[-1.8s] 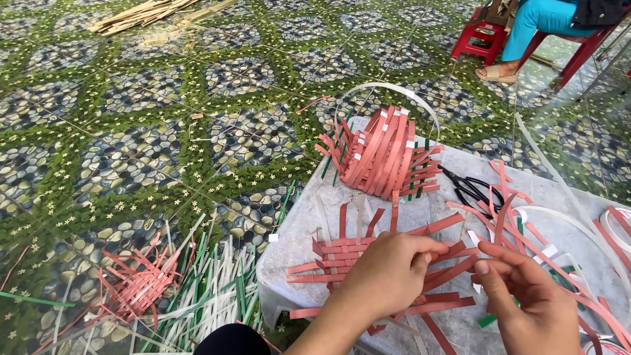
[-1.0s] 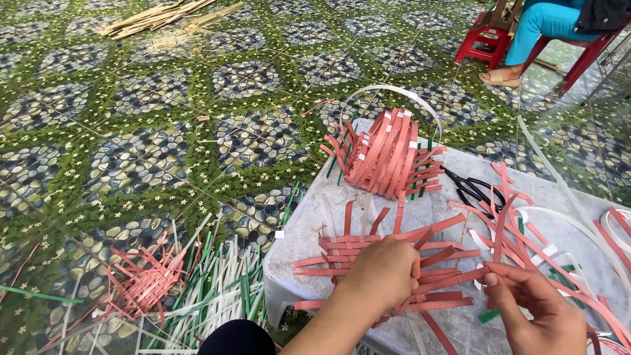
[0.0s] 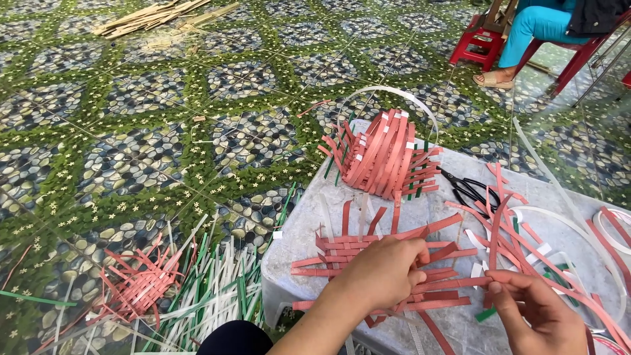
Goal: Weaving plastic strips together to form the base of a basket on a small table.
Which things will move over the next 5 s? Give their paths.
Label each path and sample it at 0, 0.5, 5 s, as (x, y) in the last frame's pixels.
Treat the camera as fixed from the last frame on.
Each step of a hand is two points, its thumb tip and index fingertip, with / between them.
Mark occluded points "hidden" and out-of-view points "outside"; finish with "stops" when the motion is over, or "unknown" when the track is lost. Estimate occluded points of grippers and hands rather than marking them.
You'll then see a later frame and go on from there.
left hand: (422, 277)/(422, 265) (461, 260)/(465, 266) (261, 294)/(235, 330)

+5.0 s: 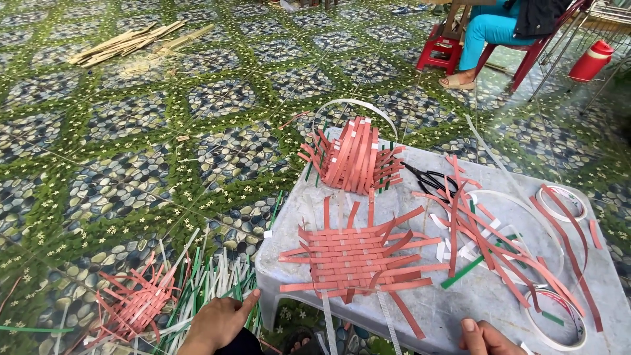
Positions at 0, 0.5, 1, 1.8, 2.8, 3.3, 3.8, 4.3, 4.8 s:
flat woven red plastic basket base: (353, 260) (353, 260) (353, 260) (349, 260) (367, 267) (366, 266) (375, 259) (381, 259) (381, 264)
left hand: (259, 289)/(237, 325) (260, 291)/(245, 327) (262, 291)/(241, 330) (272, 291)/(251, 319) (265, 289)/(247, 308) (226, 265)/(246, 283) (384, 269)/(365, 286) (379, 287)/(380, 302) (376, 290)/(377, 307)

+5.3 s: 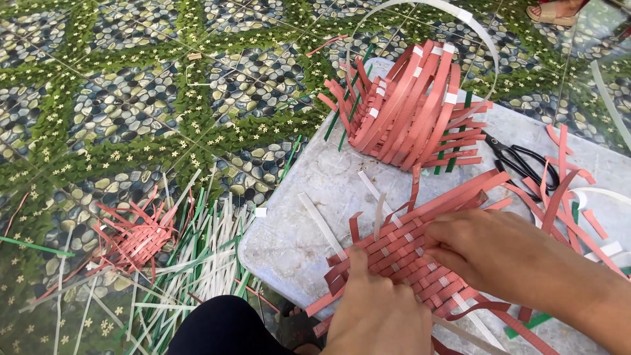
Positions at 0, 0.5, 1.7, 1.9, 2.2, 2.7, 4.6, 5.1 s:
flat woven red plastic basket base: (409, 264) (410, 265) (412, 268) (406, 267) (412, 263) (411, 265) (399, 264) (419, 279)
left hand: (413, 323)/(407, 342) (402, 325)/(397, 344) (397, 302)/(384, 314) (392, 301)/(381, 310) (397, 309)/(386, 329) (398, 312)/(387, 329) unknown
right hand: (426, 255)/(450, 262) (429, 252)/(454, 265) (453, 253)/(463, 267) (454, 250)/(465, 263) (493, 251)/(477, 268) (475, 244)/(465, 261) (462, 248)/(441, 252) (454, 226)/(437, 253)

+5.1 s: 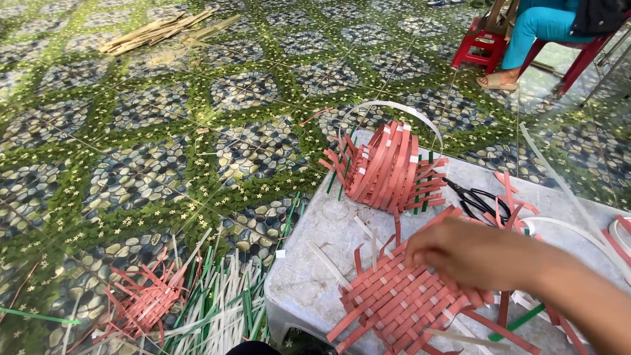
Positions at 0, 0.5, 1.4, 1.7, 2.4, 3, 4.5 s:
right hand: (426, 253)/(418, 276) (504, 233)/(487, 237) (422, 255)/(411, 269) (407, 245)/(409, 259) (404, 264)/(405, 268) (410, 262)/(422, 266) (405, 270)/(412, 271)

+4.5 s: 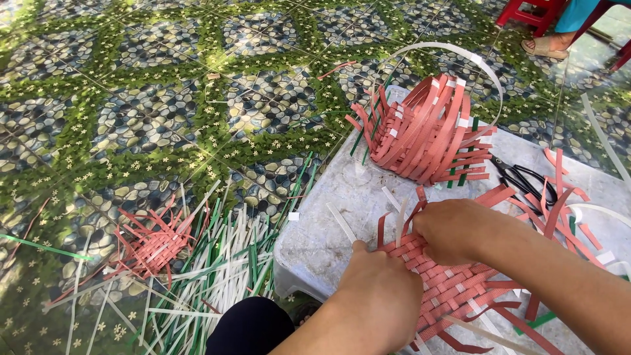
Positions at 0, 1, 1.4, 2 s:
left hand: (404, 321)/(405, 303) (409, 325)/(404, 300) (402, 321)/(401, 302) (403, 322)/(394, 311)
right hand: (436, 246)/(443, 248) (455, 242)/(467, 251) (459, 236)/(456, 246) (467, 237)/(480, 243)

